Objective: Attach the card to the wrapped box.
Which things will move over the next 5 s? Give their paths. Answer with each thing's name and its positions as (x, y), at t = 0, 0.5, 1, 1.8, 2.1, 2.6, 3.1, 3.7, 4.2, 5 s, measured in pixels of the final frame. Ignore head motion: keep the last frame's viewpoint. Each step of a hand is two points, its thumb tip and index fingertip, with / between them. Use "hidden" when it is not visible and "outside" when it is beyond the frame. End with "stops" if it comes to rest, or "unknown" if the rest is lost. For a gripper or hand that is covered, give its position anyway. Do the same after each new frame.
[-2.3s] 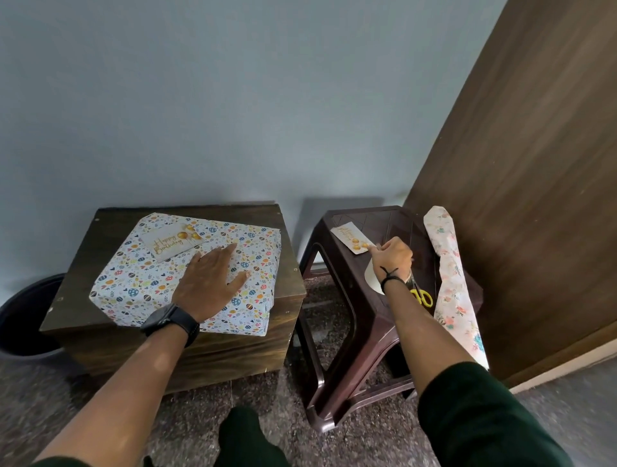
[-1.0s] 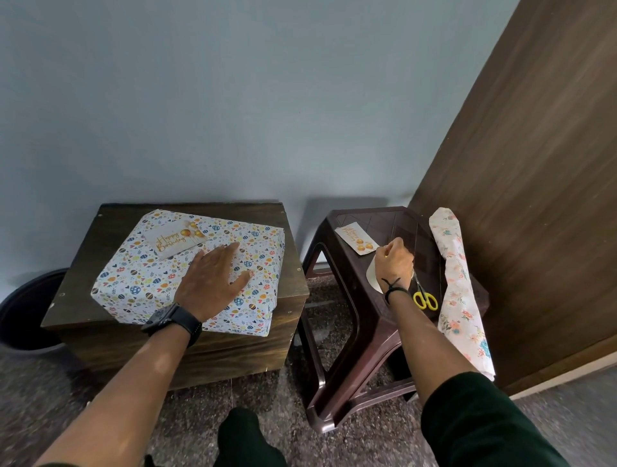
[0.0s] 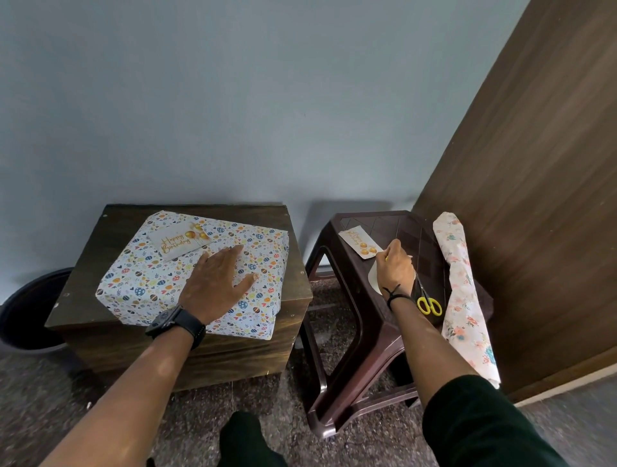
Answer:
small strip of clear tape: hidden hidden hidden hidden (375, 251) (318, 239) (200, 249) stops
left hand: (254, 272)/(239, 242) (254, 272)/(239, 243) (254, 272)/(240, 243) (255, 272)/(240, 244) (255, 272)/(240, 243) (237, 260)/(238, 247) (195, 256)/(194, 243) (193, 249)/(193, 247) (188, 247)/(193, 247) (195, 252)/(199, 252)
right hand: (386, 251)/(390, 253) (388, 251)/(390, 256) (384, 264)/(383, 260) (371, 267)/(377, 257) (374, 266)/(370, 251) (316, 246)/(317, 238) (204, 250)/(208, 249) (206, 243)/(209, 249) (199, 252)/(219, 232) (199, 256)/(201, 255)

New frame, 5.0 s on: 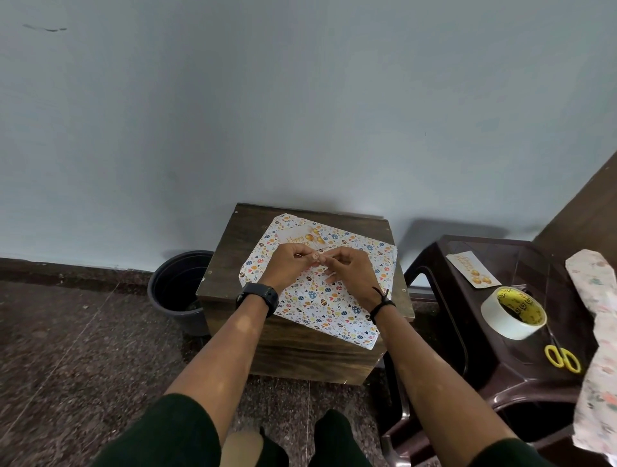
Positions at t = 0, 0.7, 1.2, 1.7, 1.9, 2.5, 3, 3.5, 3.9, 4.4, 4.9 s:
small strip of clear tape: (319, 254) (320, 255) (321, 255) (322, 256) (323, 255) (322, 251) (321, 255) (346, 243) (316, 250) (337, 249) (336, 237)
left hand: (317, 254)/(318, 254) (316, 253)/(321, 257) (319, 252)/(321, 260) (322, 259)/(321, 256) (321, 261)/(320, 256) (320, 258)/(317, 254) (317, 259)/(319, 252) (315, 258)/(310, 243) (319, 258)/(312, 245) (317, 248)/(309, 236) (319, 248)/(326, 241)
right hand: (321, 258)/(320, 258) (322, 258)/(320, 258) (330, 250)/(324, 257) (331, 250)/(323, 260) (331, 248)/(323, 262) (321, 252)/(331, 245) (327, 253)/(328, 257) (342, 236)/(342, 242) (320, 254)/(320, 248) (348, 239)/(345, 241) (339, 241)/(339, 232)

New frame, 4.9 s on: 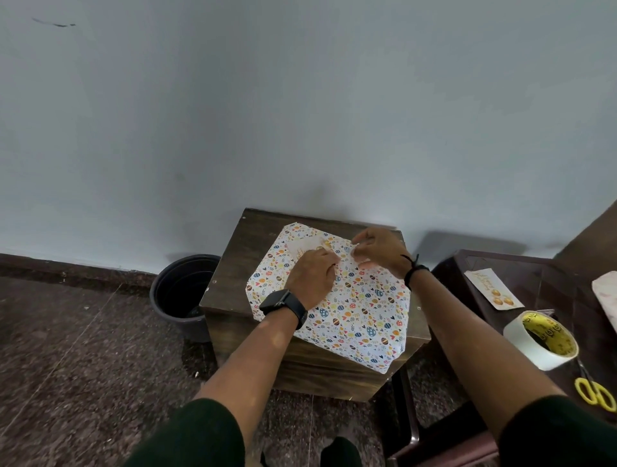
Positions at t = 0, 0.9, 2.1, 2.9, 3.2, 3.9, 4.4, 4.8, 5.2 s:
left hand: (331, 261)/(338, 254) (325, 261)/(331, 251) (326, 260)/(335, 247) (323, 267)/(343, 251) (325, 267)/(342, 255) (327, 273)/(349, 256) (328, 272)/(347, 254) (327, 271)/(350, 252) (346, 271)/(350, 259)
right hand: (352, 255)/(352, 245) (344, 255)/(346, 252) (344, 258)/(344, 253) (342, 255)/(349, 250) (345, 254)/(350, 252) (355, 246)/(357, 255) (348, 243)/(359, 252) (360, 253)/(362, 251) (481, 284)/(478, 279)

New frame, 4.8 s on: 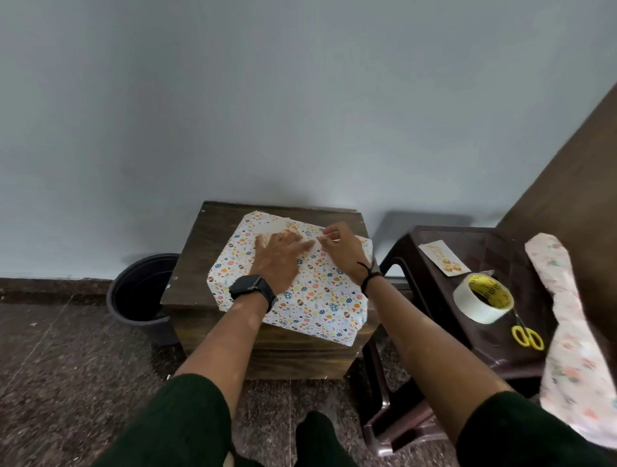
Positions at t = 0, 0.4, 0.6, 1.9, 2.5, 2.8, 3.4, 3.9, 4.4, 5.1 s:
small strip of clear tape: hidden hidden hidden hidden (451, 238) (341, 218) (283, 227) (280, 228) (279, 227) (272, 230)
left hand: (291, 256)/(313, 235) (310, 254)/(314, 242) (310, 255)/(314, 243) (310, 256)/(312, 244) (304, 251)/(306, 234) (280, 237)/(283, 223) (283, 229)/(281, 225) (276, 228)/(277, 228) (273, 227)/(274, 226) (264, 235)/(240, 225)
right hand: (323, 236)/(325, 233) (434, 255)/(431, 250) (497, 270)/(493, 264) (490, 281)/(491, 283) (447, 237)/(452, 234) (344, 218)/(344, 219) (283, 229)/(283, 231) (281, 225)/(281, 225) (281, 225)/(280, 221) (274, 226)/(274, 227)

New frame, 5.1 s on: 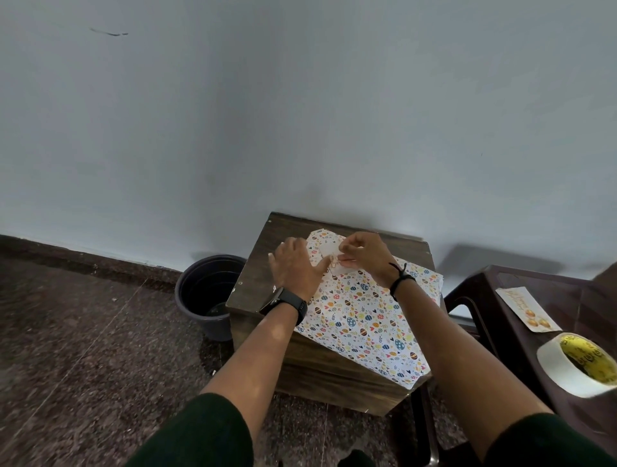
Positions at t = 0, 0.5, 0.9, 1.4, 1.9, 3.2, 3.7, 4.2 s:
small strip of clear tape: (336, 251) (325, 248) (321, 250) (320, 252) (320, 254) hidden hidden hidden
left hand: (328, 255)/(306, 242) (336, 262)/(306, 236) (335, 264)/(305, 233) (335, 266)/(309, 243) (334, 266)/(316, 252) (311, 254)/(313, 243) (312, 259)/(318, 244) (310, 266)/(314, 243)
right hand: (340, 247)/(340, 248) (322, 245)/(324, 242) (320, 247)/(320, 246) (318, 249)/(317, 248) (318, 253)/(319, 247) (328, 260)/(323, 249) (325, 267)/(322, 251) (341, 272)/(348, 244)

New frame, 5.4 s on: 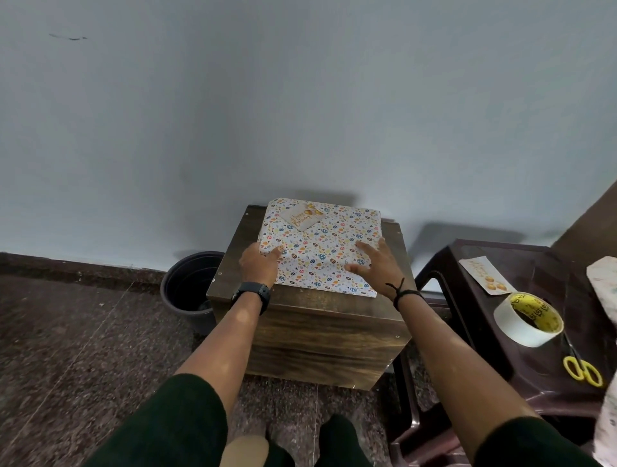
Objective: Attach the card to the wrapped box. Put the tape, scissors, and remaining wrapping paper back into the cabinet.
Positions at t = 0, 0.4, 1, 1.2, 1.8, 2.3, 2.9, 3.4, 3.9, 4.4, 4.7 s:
dark wooden cabinet door: (309, 347) (309, 347) (309, 347) (309, 347) (300, 344) (303, 355) (302, 375) (288, 417) (254, 431) (253, 410) (253, 410)
left hand: (279, 246)/(267, 248) (280, 242)/(260, 235) (336, 314)/(324, 290) (373, 349)/(365, 322) (394, 349)/(394, 311) (392, 356)/(393, 323) (367, 380)/(378, 364) (345, 413)/(349, 421) (300, 432)/(301, 441) (343, 387)/(350, 377) (446, 335)/(447, 327)
right hand: (345, 265)/(357, 242) (346, 259)/(357, 236) (365, 315)/(381, 279) (384, 356)/(396, 336) (403, 343)/(415, 329) (412, 351)/(414, 351) (404, 391)/(411, 379) (377, 466)/(384, 447) outside (362, 417)/(358, 418) (470, 332)/(459, 329)

